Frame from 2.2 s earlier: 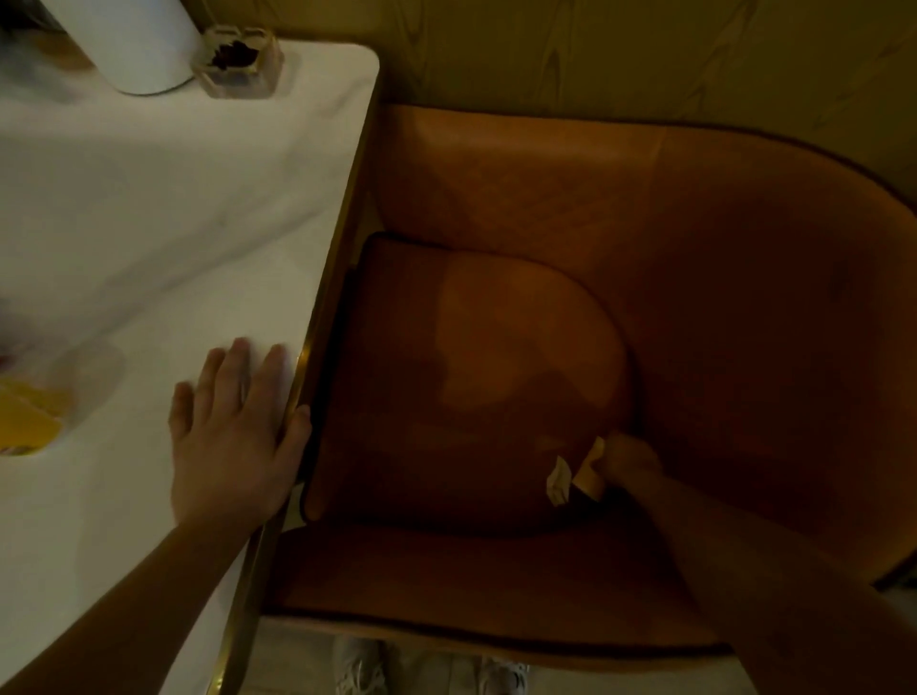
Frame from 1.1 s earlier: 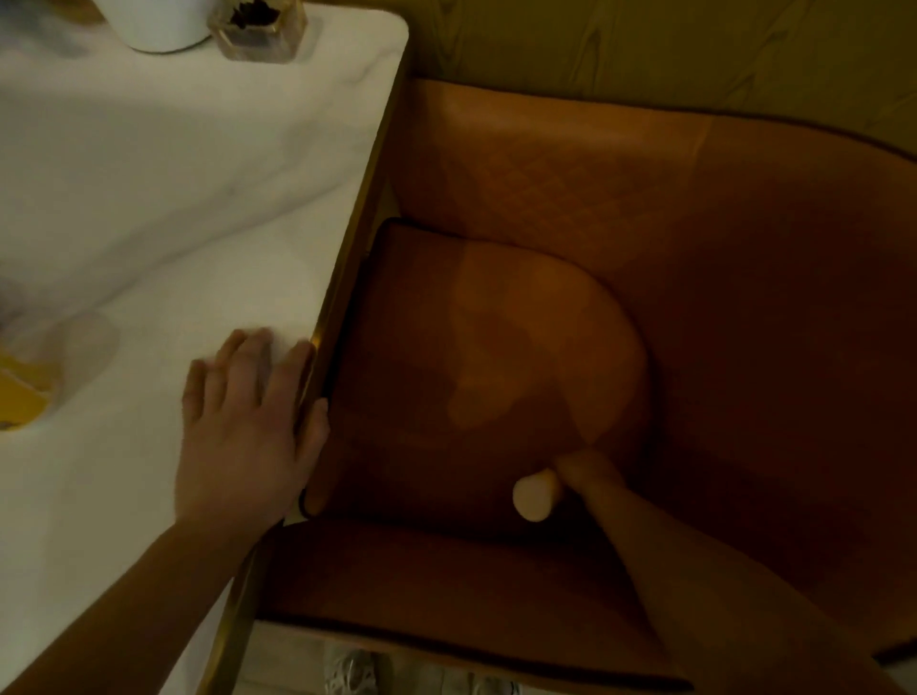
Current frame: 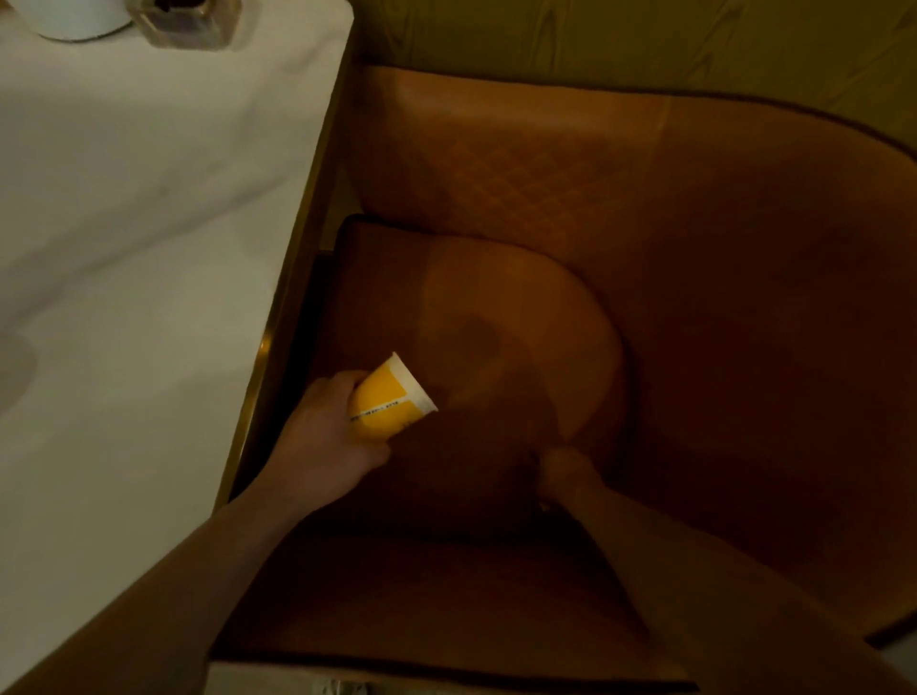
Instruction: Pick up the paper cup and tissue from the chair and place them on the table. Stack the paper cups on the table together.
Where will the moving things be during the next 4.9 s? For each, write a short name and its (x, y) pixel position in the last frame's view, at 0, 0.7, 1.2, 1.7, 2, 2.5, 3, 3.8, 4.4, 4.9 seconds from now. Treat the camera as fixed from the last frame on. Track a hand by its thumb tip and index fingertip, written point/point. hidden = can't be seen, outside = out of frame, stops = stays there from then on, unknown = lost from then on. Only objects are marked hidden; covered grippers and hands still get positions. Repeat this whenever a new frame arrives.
yellow paper cup: (390, 400) (390, 391) (277, 444) outside outside outside outside outside outside outside
crumpled white tissue: (545, 499) (523, 439) (515, 415) (319, 407) (69, 439) outside outside hidden hidden hidden
left hand: (392, 450)/(374, 373) (404, 441)/(380, 366) (328, 518)/(269, 431) outside outside outside outside outside outside outside
right hand: (539, 479)/(536, 471) (530, 441)/(521, 439) (513, 395)/(510, 394) (321, 379)/(323, 370) (96, 401)/(89, 394) outside outside outside outside outside

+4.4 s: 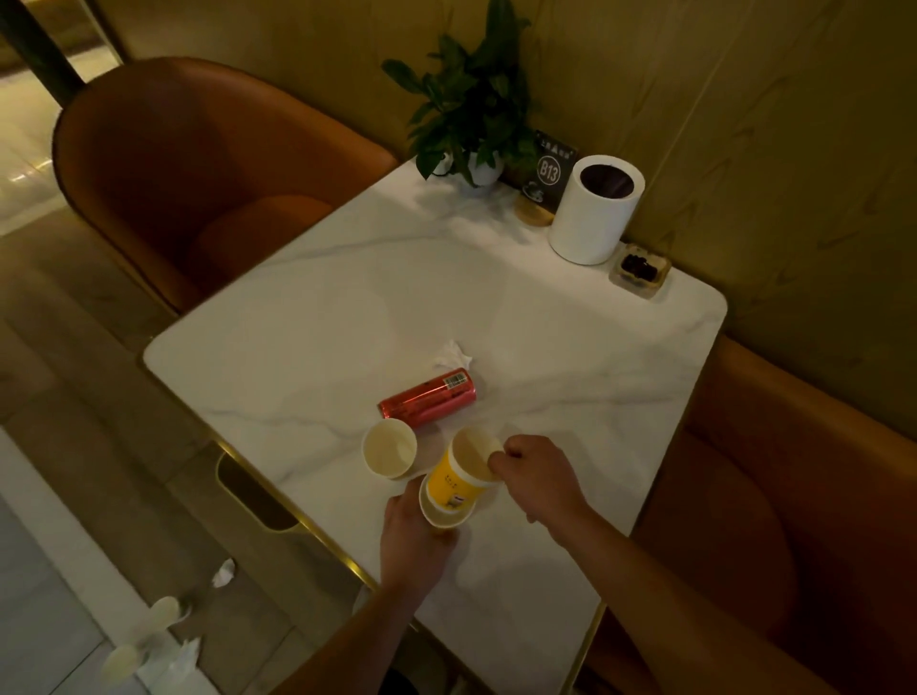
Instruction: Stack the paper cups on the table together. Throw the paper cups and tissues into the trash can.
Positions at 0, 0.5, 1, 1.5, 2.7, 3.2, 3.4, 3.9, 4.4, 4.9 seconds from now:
yellow paper cup: (444, 513) (441, 517) (376, 525) (328, 498) (353, 486) (321, 454) (311, 434) (312, 406) (304, 410) (214, 437)
yellow paper cup: (461, 471) (446, 499) (382, 510) (337, 486) (367, 477) (335, 452) (324, 435) (324, 414) (317, 416) (241, 435)
yellow paper cup: (390, 449) (390, 449) (390, 449) (394, 449) (366, 465) (335, 440) (323, 425) (323, 403) (316, 405) (238, 423)
crumpled white tissue: (453, 355) (453, 355) (453, 355) (453, 355) (453, 355) (453, 355) (453, 355) (454, 352) (441, 328) (360, 342)
left hand: (455, 530)/(440, 483) (470, 534)/(432, 483) (408, 543)/(372, 501) (366, 517)/(323, 479) (384, 502)/(354, 453) (351, 475)/(317, 440) (343, 454)/(309, 422) (342, 427)/(313, 399) (337, 431)/(305, 402) (261, 453)/(230, 423)
right hand: (497, 462)/(515, 479) (457, 462)/(484, 497) (438, 448)/(445, 472) (405, 440)/(411, 444) (371, 447)/(378, 442) (435, 371)/(440, 379) (447, 339)/(455, 345) (446, 358)/(463, 350) (439, 327)/(451, 328) (352, 341)/(346, 332)

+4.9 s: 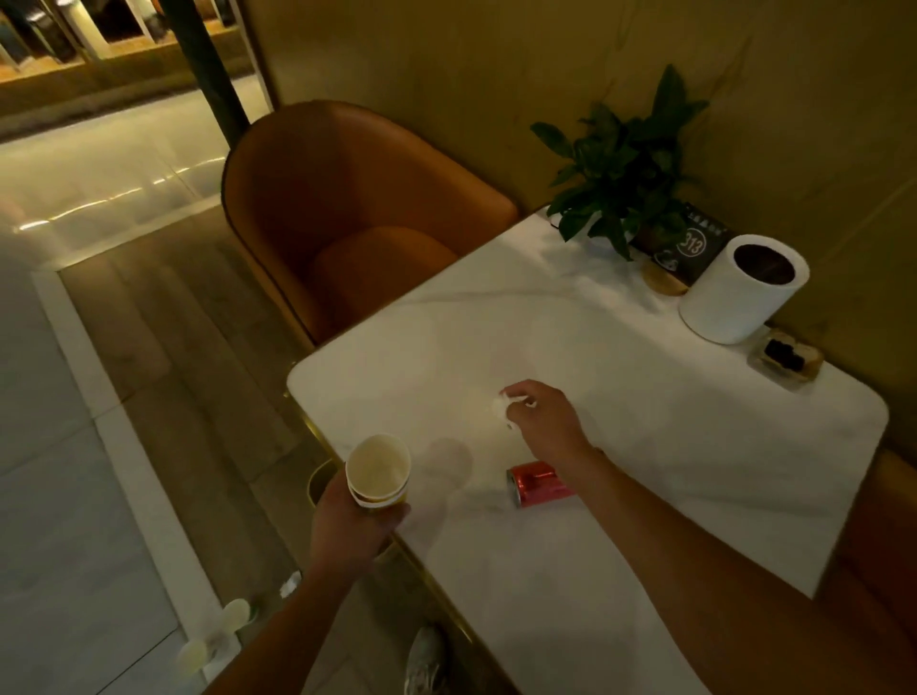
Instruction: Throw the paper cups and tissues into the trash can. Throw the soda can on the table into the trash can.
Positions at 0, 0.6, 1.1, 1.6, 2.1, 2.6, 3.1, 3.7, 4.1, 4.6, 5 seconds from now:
yellow paper cup: (378, 490) (271, 545) (208, 578) (168, 517) (256, 491) (307, 486) (315, 490) (315, 490) (315, 490) hidden hidden
yellow paper cup: (378, 479) (300, 510) (252, 541) (230, 518) (299, 499) (338, 491) hidden hidden hidden hidden hidden
yellow paper cup: (378, 467) (297, 496) (249, 530) (228, 507) (298, 487) (337, 480) hidden hidden hidden hidden hidden
crumpled white tissue: (509, 407) (414, 468) (349, 514) (322, 523) (356, 520) (371, 513) (372, 508) hidden hidden hidden hidden
left hand: (412, 511)/(381, 472) (335, 539)/(297, 491) (291, 564)/(260, 523) (246, 541)/(237, 511) (305, 524)/(300, 500) (343, 506)/(335, 500) (349, 512)/(342, 508) (330, 502)/(333, 499) (301, 486)/(298, 468) (289, 431)/(294, 400) (371, 431)/(375, 394)
right hand: (506, 408)/(498, 396) (420, 468)/(410, 458) (348, 515)/(344, 502) (317, 520)/(322, 509) (352, 515)/(359, 509) (367, 503)/(373, 499) (383, 504)/(386, 507) (363, 501)/(361, 504) (317, 497)/(321, 495) (299, 474)/(305, 463) (474, 483)/(475, 426)

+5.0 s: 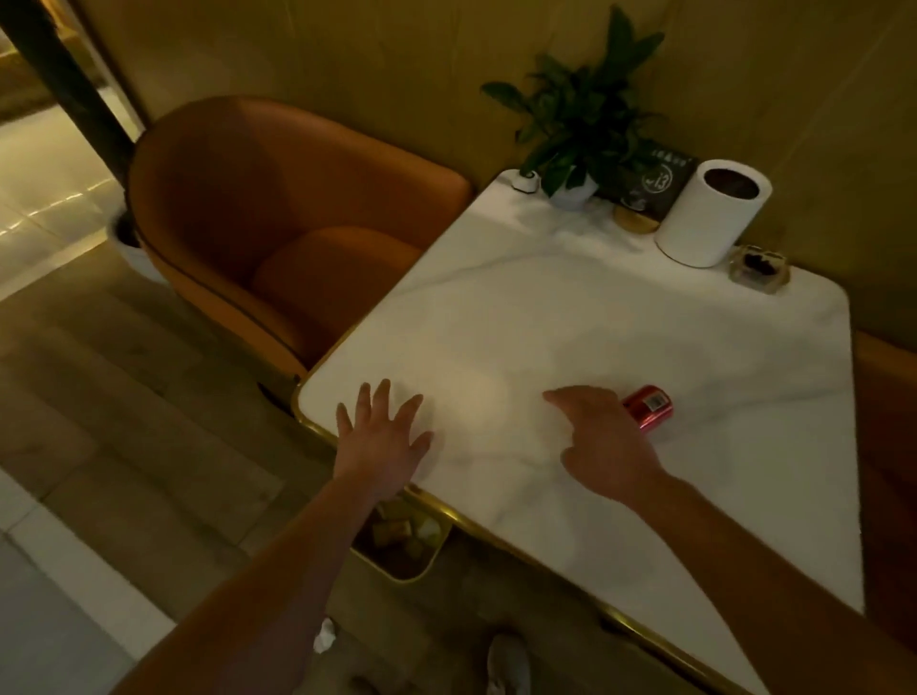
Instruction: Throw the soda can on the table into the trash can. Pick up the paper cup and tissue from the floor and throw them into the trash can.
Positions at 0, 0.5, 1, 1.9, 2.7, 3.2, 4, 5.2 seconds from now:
red soda can: (645, 408) (610, 441) (525, 435) (370, 512) (387, 525) hidden hidden hidden
left hand: (432, 431)/(417, 391) (436, 454)/(416, 406) (418, 451)/(414, 411) (374, 432)/(379, 395) (374, 433)/(378, 398) (328, 441)/(323, 411) (190, 605)/(167, 580) outside
right hand: (569, 449)/(547, 392) (639, 443)/(606, 398) (530, 462)/(531, 418) (361, 532)/(377, 489) (390, 537)/(401, 519) (366, 521)/(371, 516) (277, 555)/(289, 537) outside/(245, 691)

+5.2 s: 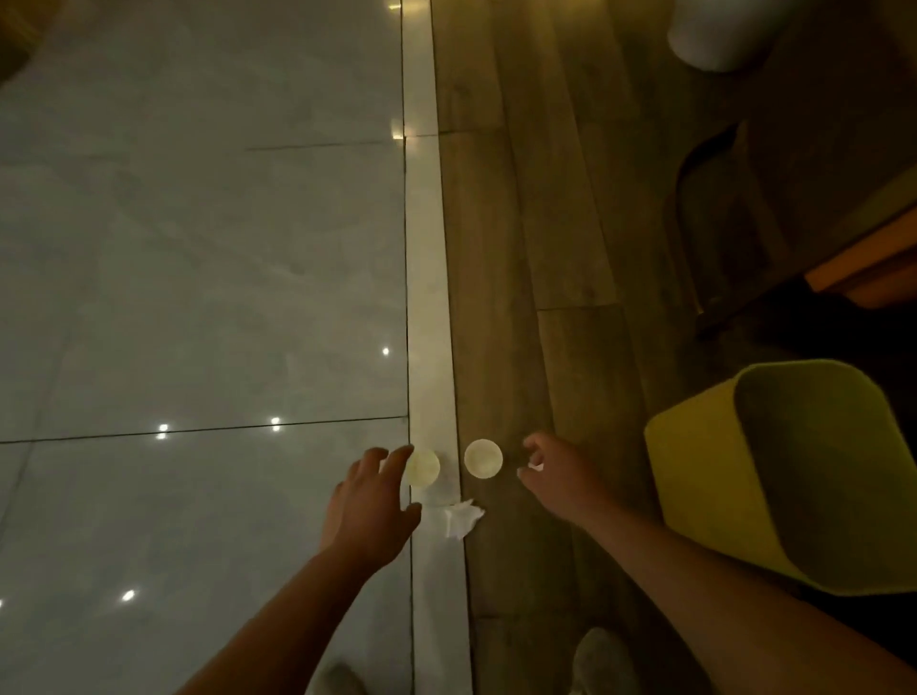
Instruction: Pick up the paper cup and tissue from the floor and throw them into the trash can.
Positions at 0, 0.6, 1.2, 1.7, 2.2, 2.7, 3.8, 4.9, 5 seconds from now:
white paper cup with green logo: (421, 467) (421, 467) (425, 461) (424, 468) (427, 459) (422, 457) (414, 450) (769, 395) (828, 402)
white paper cup with green logo: (483, 459) (483, 459) (468, 443) (439, 455) (426, 456) (421, 455) (413, 446) (786, 376) (847, 384)
large crumpled white tissue: (461, 519) (461, 519) (461, 519) (461, 519) (461, 519) (461, 519) (471, 504) (783, 480) (844, 487)
left hand: (424, 501)/(407, 440) (427, 496)/(421, 427) (431, 483)/(427, 435) (438, 491)/(430, 442) (437, 484)/(427, 435) (430, 482)/(420, 434) (428, 471)/(412, 424) (778, 411)/(786, 343) (838, 422)/(845, 350)
right hand: (518, 466)/(522, 444) (484, 440)/(493, 424) (481, 431)/(478, 429) (446, 440)/(443, 430) (494, 437)/(496, 432) (528, 459)/(523, 459) (462, 497)/(464, 495) (789, 443)/(783, 446) (854, 452)/(847, 455)

